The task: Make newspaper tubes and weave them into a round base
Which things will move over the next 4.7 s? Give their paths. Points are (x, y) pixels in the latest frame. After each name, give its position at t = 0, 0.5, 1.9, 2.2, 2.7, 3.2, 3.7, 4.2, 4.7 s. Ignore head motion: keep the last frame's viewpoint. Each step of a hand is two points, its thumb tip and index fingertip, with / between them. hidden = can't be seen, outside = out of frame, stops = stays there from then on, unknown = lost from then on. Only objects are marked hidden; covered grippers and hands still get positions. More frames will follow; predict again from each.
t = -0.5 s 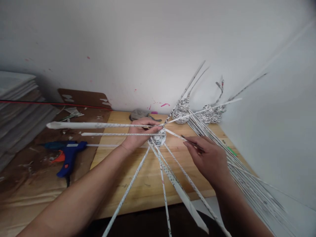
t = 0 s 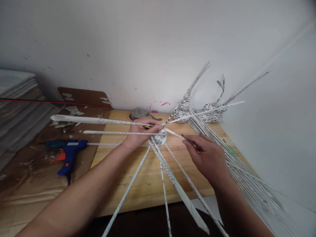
woven newspaper base with long spokes: (159, 137) (159, 138) (148, 151) (146, 152) (148, 150) (136, 146) stops
single rolled newspaper tube: (180, 137) (178, 137) (165, 145) (165, 145) (165, 144) (179, 126) (177, 126) (186, 135) (186, 135)
left hand: (163, 126)/(161, 126) (164, 128)/(162, 126) (152, 140)/(147, 139) (150, 140)/(147, 139) (152, 139)/(148, 138) (141, 139)/(135, 137) (139, 138)/(132, 136) stops
right hand: (186, 141)/(183, 137) (184, 142)/(182, 138) (170, 148)/(166, 145) (169, 148)/(165, 145) (168, 146)/(164, 144) (181, 129)/(179, 130) (179, 127)/(178, 129) (194, 121)/(195, 120) (209, 110)/(208, 111)

